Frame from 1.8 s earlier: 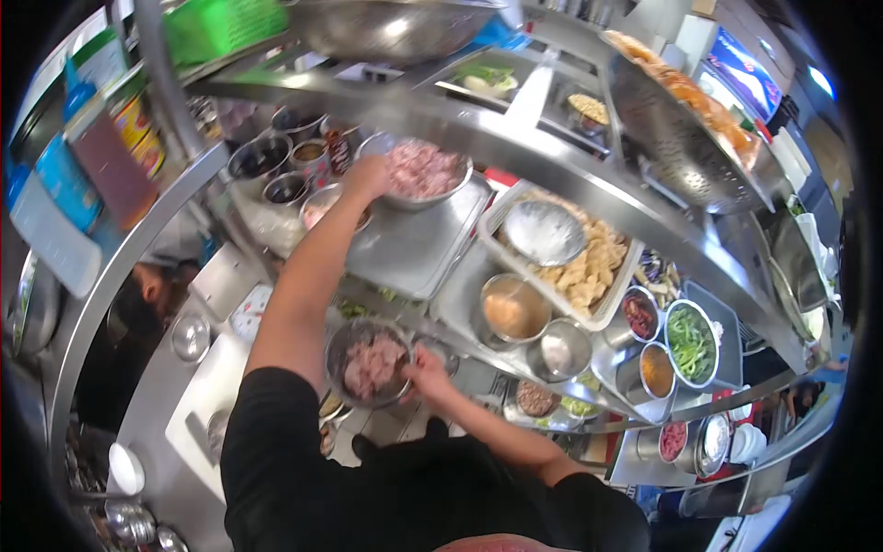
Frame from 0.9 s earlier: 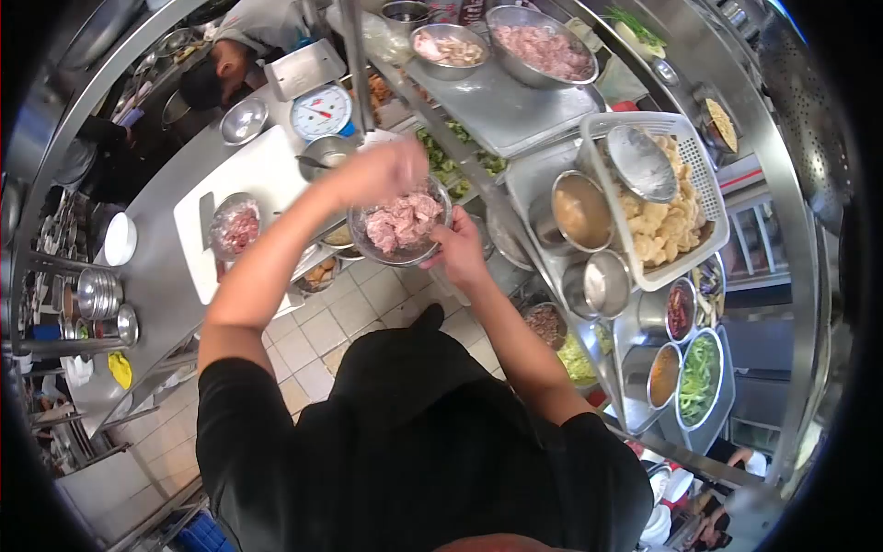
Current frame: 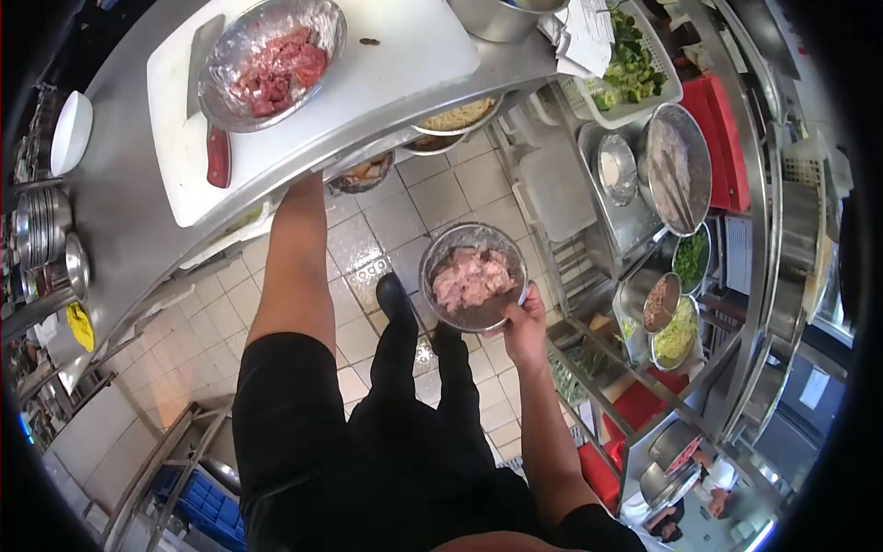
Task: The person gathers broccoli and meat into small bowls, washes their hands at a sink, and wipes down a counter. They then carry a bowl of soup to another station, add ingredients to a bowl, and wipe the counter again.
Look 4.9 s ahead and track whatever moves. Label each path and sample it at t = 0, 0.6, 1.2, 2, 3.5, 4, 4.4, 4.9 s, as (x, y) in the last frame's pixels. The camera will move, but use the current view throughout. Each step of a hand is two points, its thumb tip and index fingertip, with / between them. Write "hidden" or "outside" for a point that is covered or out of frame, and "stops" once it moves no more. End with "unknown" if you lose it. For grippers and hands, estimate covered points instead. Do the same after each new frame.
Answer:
steel bowl of pale pink meat: (473, 277) (465, 226) (493, 338) (232, 490) (149, 400) (171, 371) (152, 432) (102, 421)
steel bowl of red meat: (272, 62) (272, 62) (272, 62) (272, 62) (272, 62) (272, 62) (189, 123) (99, 365)
left hand: (309, 129)/(308, 127) (290, 124)/(292, 119) (482, 350)/(496, 304) (260, 487)/(219, 450) (123, 428)/(109, 421) (172, 411)/(171, 406) (164, 454)/(163, 451) (113, 439)/(113, 436)
right hand: (506, 306)/(510, 292) (492, 241)/(501, 240) (532, 340)/(534, 324) (257, 506)/(238, 490) (178, 404)/(163, 382) (228, 146)/(256, 146) (162, 215)/(165, 182) (91, 393)/(92, 384)

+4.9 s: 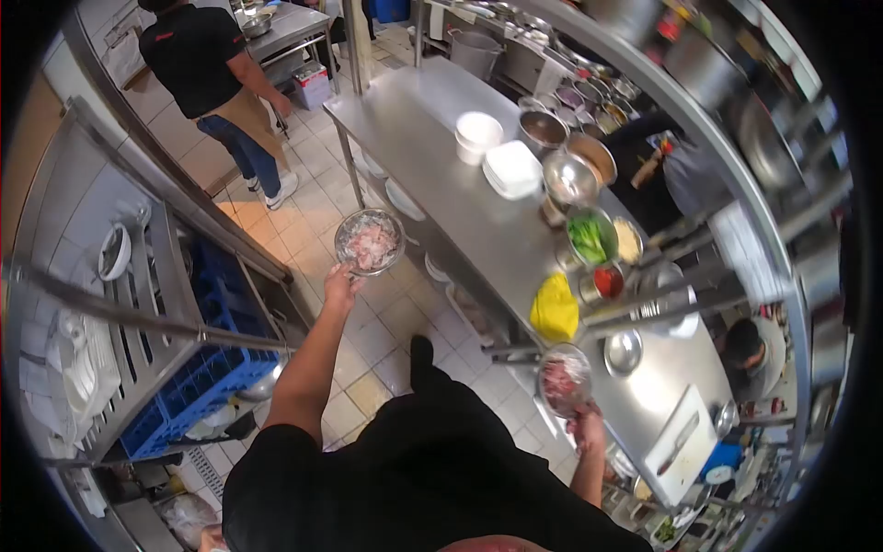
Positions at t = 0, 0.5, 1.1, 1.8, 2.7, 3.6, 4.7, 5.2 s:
steel bowl of pale pink meat: (370, 241) (297, 128) (312, 49) (303, 18) (286, 22) hidden hidden hidden
steel bowl of red meat: (564, 379) (384, 162) (318, 99) (339, 45) (310, 16) hidden hidden hidden
left hand: (348, 263)/(349, 261) (279, 141)/(281, 141) (299, 56)/(300, 57) (296, 21)/(294, 24) (281, 34)/(287, 38) (314, 23)/(309, 29) (361, 30)/(355, 36) (361, 23)/(354, 31)
right hand: (579, 404)/(577, 397) (394, 160)/(395, 158) (323, 93)/(327, 95) (336, 39)/(342, 41) (312, 14)/(315, 19) (334, 98)/(328, 98) (304, 184)/(325, 191) (255, 209)/(266, 218)

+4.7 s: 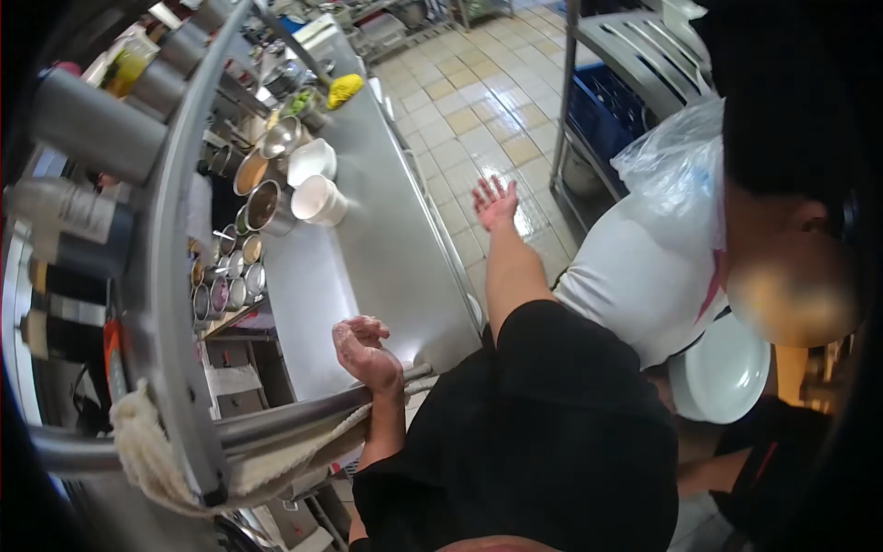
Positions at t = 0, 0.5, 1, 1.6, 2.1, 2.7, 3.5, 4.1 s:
steel mixing bowl with whisk: hidden (656, 128) (656, 128) (617, 109) (539, 74) outside (273, 47) (270, 53)
left hand: (343, 329)/(359, 324) (333, 334)/(354, 324) (357, 262)/(374, 262) (413, 64)/(422, 69) (379, 17)/(385, 20) (339, 17)/(344, 17) (313, 23)/(317, 22) (361, 3)/(361, 6)
right hand: (513, 182)/(492, 179) (593, 215)/(585, 223) (668, 143)/(656, 148) (624, 135)/(625, 136) (537, 100)/(538, 106) outside (281, 48)/(281, 51) (281, 29)/(279, 31)

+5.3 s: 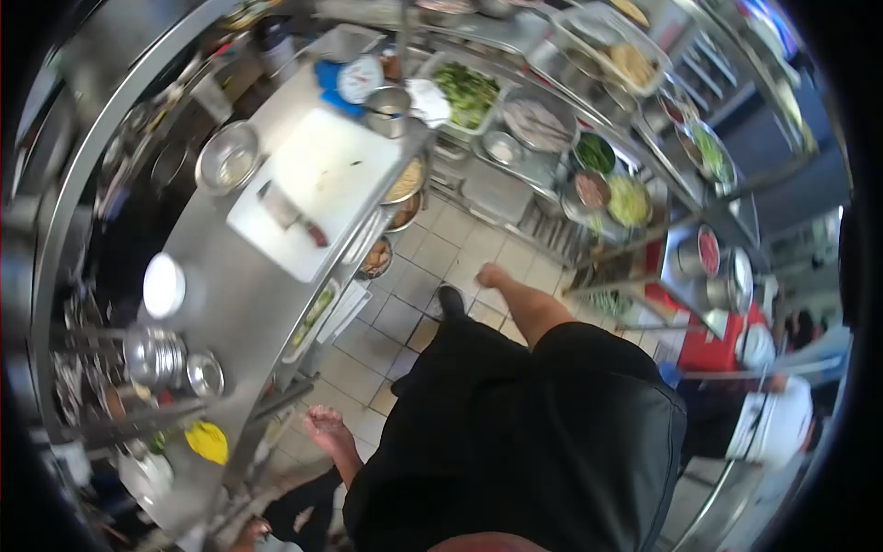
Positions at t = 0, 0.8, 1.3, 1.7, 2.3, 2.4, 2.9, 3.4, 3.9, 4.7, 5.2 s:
small steel bowl for fish slices: hidden (520, 155) (549, 173) (546, 164) (558, 166) (556, 169) (556, 171) (560, 171) (488, 98) (341, 36) (345, 35)
left hand: (301, 417)/(315, 413) (537, 139)/(537, 136) (541, 146)/(537, 140) (531, 134)/(528, 132) (557, 168)/(563, 165) (558, 170)/(563, 168) (551, 140)/(553, 139) (556, 155)/(561, 152) (478, 105)/(488, 94) outside (306, 16)/(314, 15)
right hand: (477, 280)/(481, 280) (524, 164)/(522, 167) (552, 187)/(553, 189) (548, 177)/(550, 175) (558, 180)/(559, 179) (558, 182)/(559, 182) (559, 183)/(559, 182) (566, 185)/(565, 184) (508, 107)/(505, 104) (363, 37)/(358, 39) (367, 32)/(367, 39)

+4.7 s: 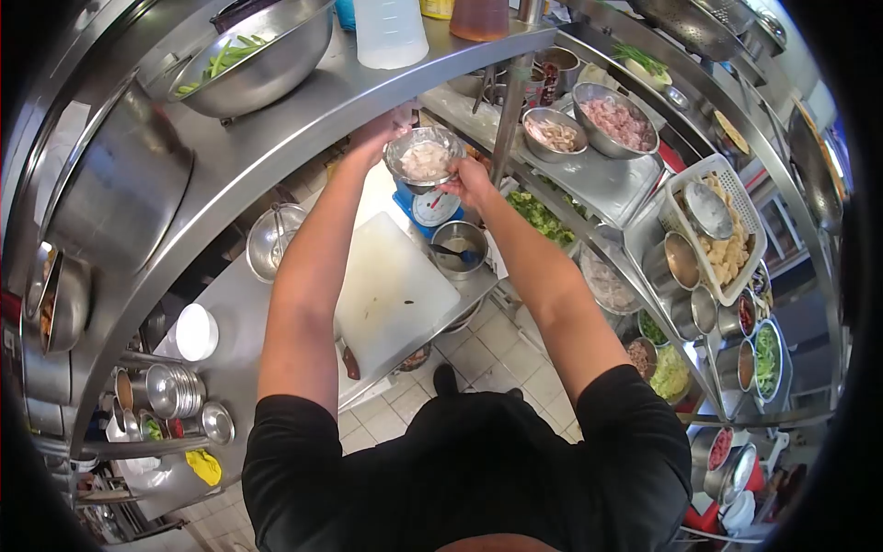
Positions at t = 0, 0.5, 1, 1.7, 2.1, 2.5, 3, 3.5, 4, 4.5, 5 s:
small steel bowl for fish slices: (424, 156) (428, 160) (425, 159) (569, 331) (603, 369) (468, 466) outside (197, 506) (167, 477) stops
steel pot of green vegetables: (152, 429) (152, 429) (152, 429) (152, 429) (152, 429) (152, 429) (152, 429) (152, 429) (156, 433) (138, 407) (150, 402)
left hand: (399, 106)/(406, 103) (385, 121)/(396, 119) (383, 108)/(391, 107) (564, 307)/(565, 302) (600, 380)/(613, 357) (476, 468)/(476, 458) outside (187, 529)/(185, 526) (147, 475)/(146, 471) (155, 443)/(158, 442) (172, 428)/(175, 426)
right hand: (449, 167)/(444, 164) (455, 165)/(454, 170) (459, 162)/(462, 168) (578, 344)/(583, 337) (611, 376)/(614, 370) (491, 452)/(492, 443) (327, 545)/(320, 539) (207, 503)/(204, 496) (163, 450)/(169, 455) (144, 426)/(145, 431) (151, 429)/(156, 435)

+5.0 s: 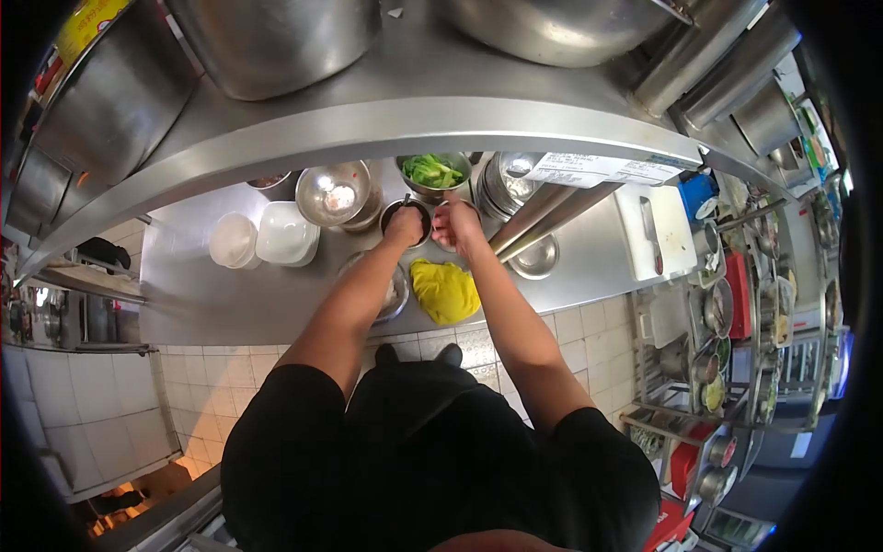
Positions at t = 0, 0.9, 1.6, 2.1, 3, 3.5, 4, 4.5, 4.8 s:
small steel bowl for fish slices: (382, 287) (435, 330) (649, 364) (664, 331) (682, 333) (687, 380) (662, 410) (691, 355) (703, 290)
left hand: (418, 223)/(417, 222) (430, 322)/(442, 312) (655, 365)/(658, 362) (631, 281)/(630, 278) (675, 321)/(676, 317) (675, 387)/(679, 366) (656, 411)/(662, 391) (679, 358)/(684, 339) (693, 291)/(692, 274)
right hand: (445, 204)/(435, 216) (454, 335)/(455, 328) (646, 374)/(648, 370) (662, 341)/(663, 342) (681, 343)/(681, 340) (688, 377)/(687, 372) (667, 404)/(666, 395) (692, 354)/(692, 346) (704, 294)/(704, 287)

